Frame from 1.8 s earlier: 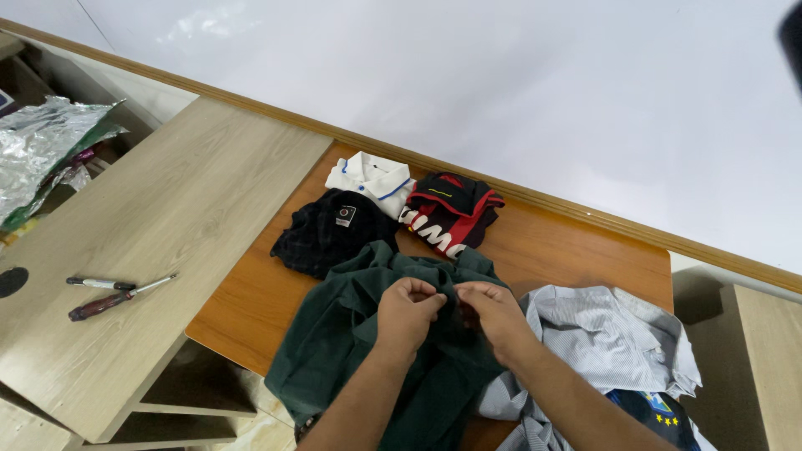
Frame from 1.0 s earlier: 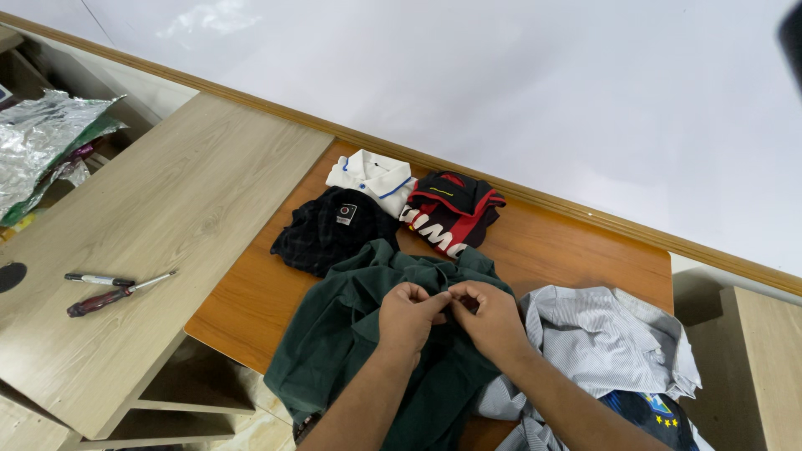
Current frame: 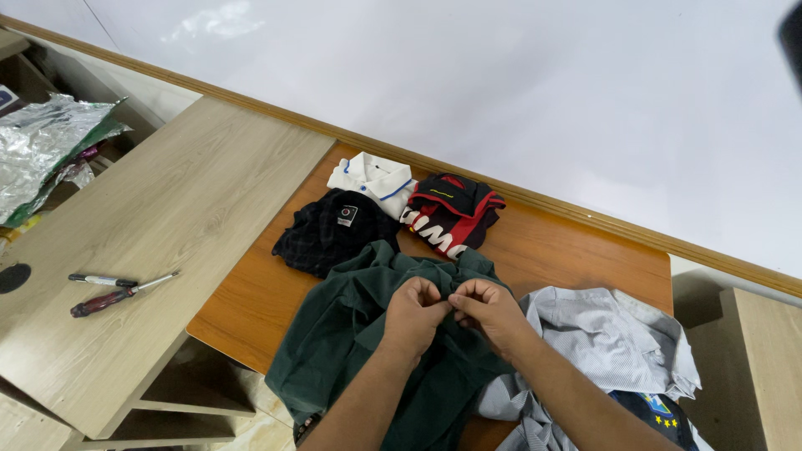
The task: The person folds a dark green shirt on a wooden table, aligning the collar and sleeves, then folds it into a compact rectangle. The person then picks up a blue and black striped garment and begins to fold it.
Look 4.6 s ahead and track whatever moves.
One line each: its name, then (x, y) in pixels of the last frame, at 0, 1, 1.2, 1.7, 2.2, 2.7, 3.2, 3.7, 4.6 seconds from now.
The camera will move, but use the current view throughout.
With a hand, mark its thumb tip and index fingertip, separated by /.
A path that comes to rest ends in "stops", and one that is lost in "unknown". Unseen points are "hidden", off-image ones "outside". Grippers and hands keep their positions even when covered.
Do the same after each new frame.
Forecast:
left hand: (451, 303)/(438, 299) (426, 289)/(426, 286) (444, 295)/(426, 286) (418, 299)/(416, 287) (433, 297)/(444, 275) (425, 287)/(419, 285) (413, 295)/(409, 294) (428, 294)/(420, 286) (432, 310)/(428, 309)
right hand: (454, 297)/(456, 298) (444, 309)/(445, 295) (460, 305)/(450, 304) (467, 286)/(467, 280) (487, 257)/(484, 262) (489, 265)/(477, 259) (485, 272)/(481, 263) (484, 273)/(476, 270) (489, 266)/(481, 258)

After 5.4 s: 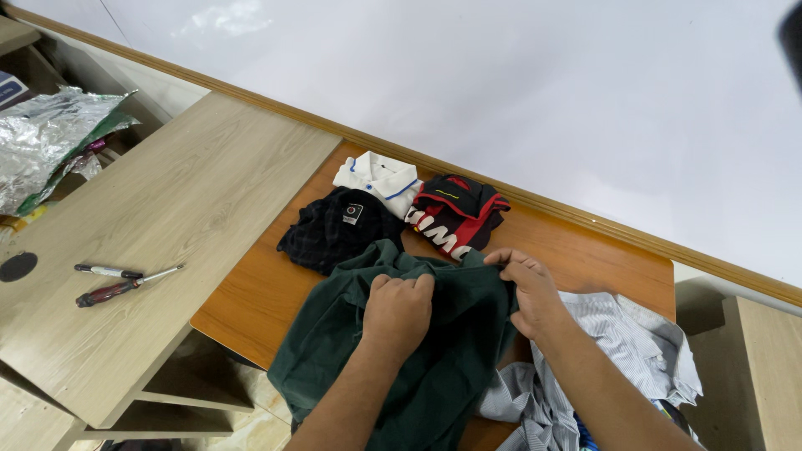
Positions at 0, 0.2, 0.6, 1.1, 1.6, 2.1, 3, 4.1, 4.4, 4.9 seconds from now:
dark green long-sleeved shirt: (414, 351) (414, 351) (415, 351) (412, 352) (414, 353) (406, 349) (385, 343) (400, 349) (400, 351) (405, 358)
left hand: (425, 292)/(423, 297) (425, 290)/(423, 295) (442, 301)/(438, 290) (451, 309)/(454, 290) (441, 312)/(428, 313) (438, 300)/(430, 307) (458, 315)/(446, 322) (451, 310)/(450, 319) (447, 352)/(432, 361) (421, 328)/(404, 312)
right hand: (503, 275)/(490, 263) (505, 279)/(489, 264) (507, 287)/(490, 271) (504, 297)/(495, 287) (498, 282)/(493, 274) (477, 282)/(469, 270) (467, 305)/(466, 298) (509, 273)/(499, 274) (470, 293)/(469, 312) (456, 322)/(460, 295)

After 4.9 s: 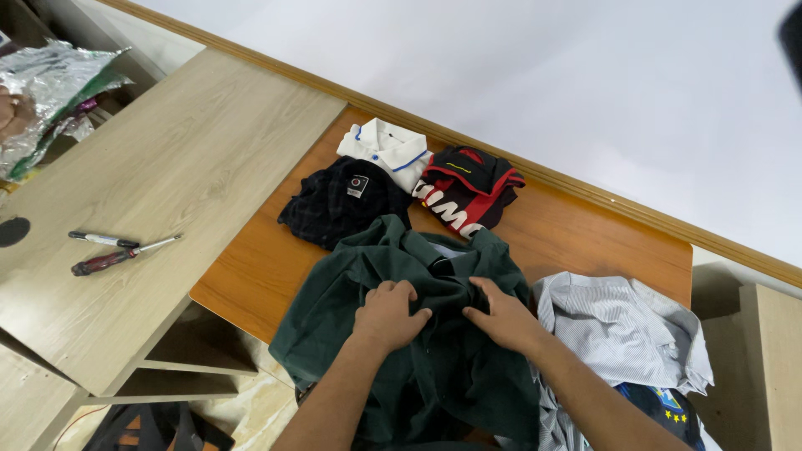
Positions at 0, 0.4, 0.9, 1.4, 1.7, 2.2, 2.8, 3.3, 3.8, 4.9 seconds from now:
dark green long-sleeved shirt: (411, 345) (409, 333) (410, 319) (412, 325) (412, 338) (423, 352) (411, 377) (361, 409) (338, 442) outside
left hand: (428, 316)/(411, 299) (415, 297)/(403, 277) (402, 268)/(381, 232) (392, 294)/(391, 288) (394, 303)/(381, 301) (397, 271)/(386, 248) (404, 237)/(397, 230) (304, 306)/(312, 308) (281, 405)/(288, 342) (278, 363)/(286, 354)
right hand: (465, 310)/(469, 281) (469, 261)/(480, 247) (446, 266)/(460, 256) (459, 275)/(465, 269) (474, 285)/(474, 280) (465, 258)/(460, 257) (424, 314)/(436, 264) (441, 377)/(464, 351) (508, 405)/(509, 408) (600, 431)/(633, 417)

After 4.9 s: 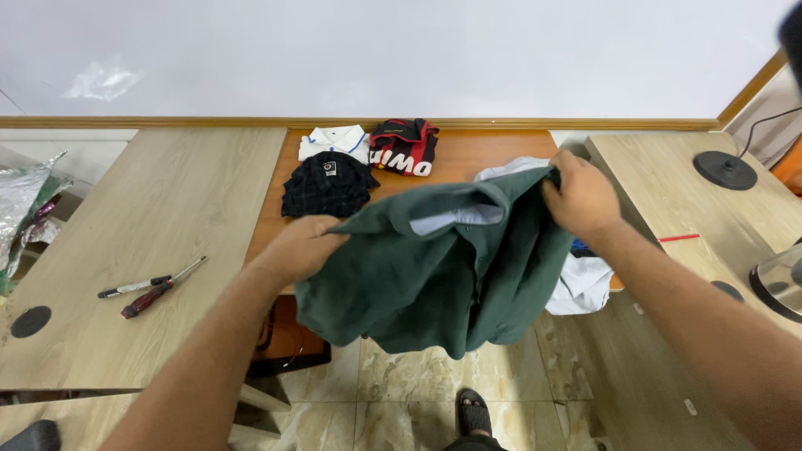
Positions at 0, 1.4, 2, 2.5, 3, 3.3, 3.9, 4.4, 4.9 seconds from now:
dark green long-sleeved shirt: (429, 273) (437, 291) (446, 222) (472, 249) (475, 243) (473, 232) (457, 251) (441, 293) (471, 322)
left hand: (350, 234)/(347, 241) (438, 362)/(423, 299) (386, 248)/(392, 235) (429, 243)/(412, 247) (401, 282)/(395, 269) (344, 255)/(334, 269) (366, 241)/(409, 272) (380, 243)/(417, 262) (429, 374)/(419, 343)
right hand: (543, 184)/(553, 166) (424, 209)/(428, 202) (505, 83)/(495, 77) (440, 151)/(440, 163) (514, 75)/(490, 88) (542, 74)/(503, 92) (471, 134)/(421, 129) (505, 156)/(481, 148) (485, 240)/(494, 230)

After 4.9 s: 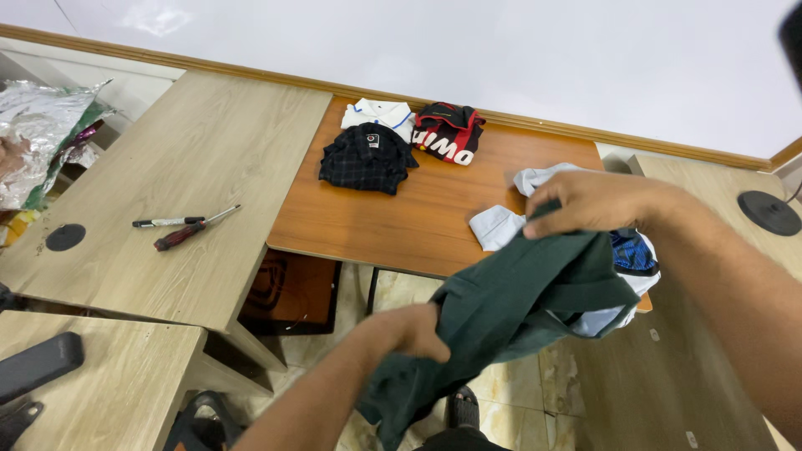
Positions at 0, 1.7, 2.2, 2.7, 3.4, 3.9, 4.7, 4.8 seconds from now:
dark green long-sleeved shirt: (495, 313) (552, 25) (468, 250) (470, 245) (471, 215) outside (484, 221) (485, 217)
left hand: (442, 358)/(434, 327) outside (344, 268)/(350, 261) (341, 245)/(343, 240) (389, 153)/(386, 159) outside (367, 254)/(373, 252) (369, 246)/(373, 241)
right hand: (527, 234)/(534, 226) (741, 49)/(750, 42) (588, 272)/(587, 258) (602, 274)/(597, 263) (588, 161)/(586, 155) outside (571, 292)/(586, 287) (574, 288)/(589, 283)

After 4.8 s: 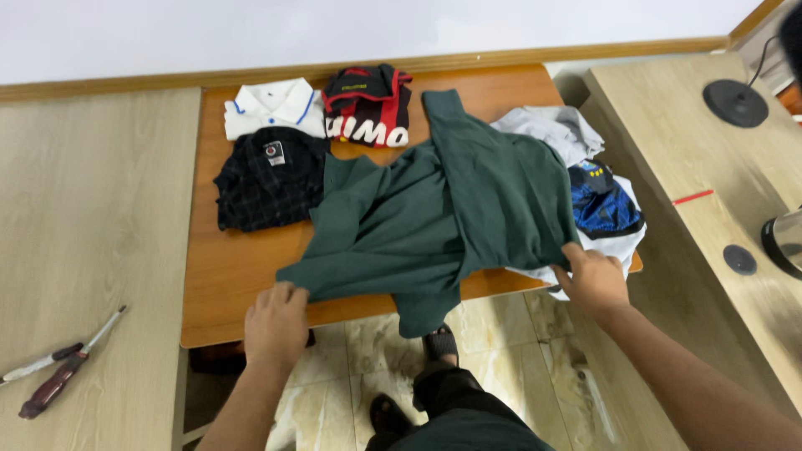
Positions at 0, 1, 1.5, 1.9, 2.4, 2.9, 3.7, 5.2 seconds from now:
dark green long-sleeved shirt: (432, 215) (430, 146) (464, 282) outside (418, 176) (406, 219) (397, 207) (391, 188)
left hand: (299, 308)/(303, 296) (226, 83)/(186, 53) (283, 295)/(281, 282) outside (262, 196)/(252, 185) (289, 310)/(284, 304) (242, 237)/(242, 246) (356, 261)/(343, 223)
right hand: (553, 269)/(567, 256) (697, 47)/outside (638, 180)/(634, 181) outside (588, 148)/(592, 135) (562, 266)/(566, 241) (564, 192)/(564, 192) (517, 154)/(506, 141)

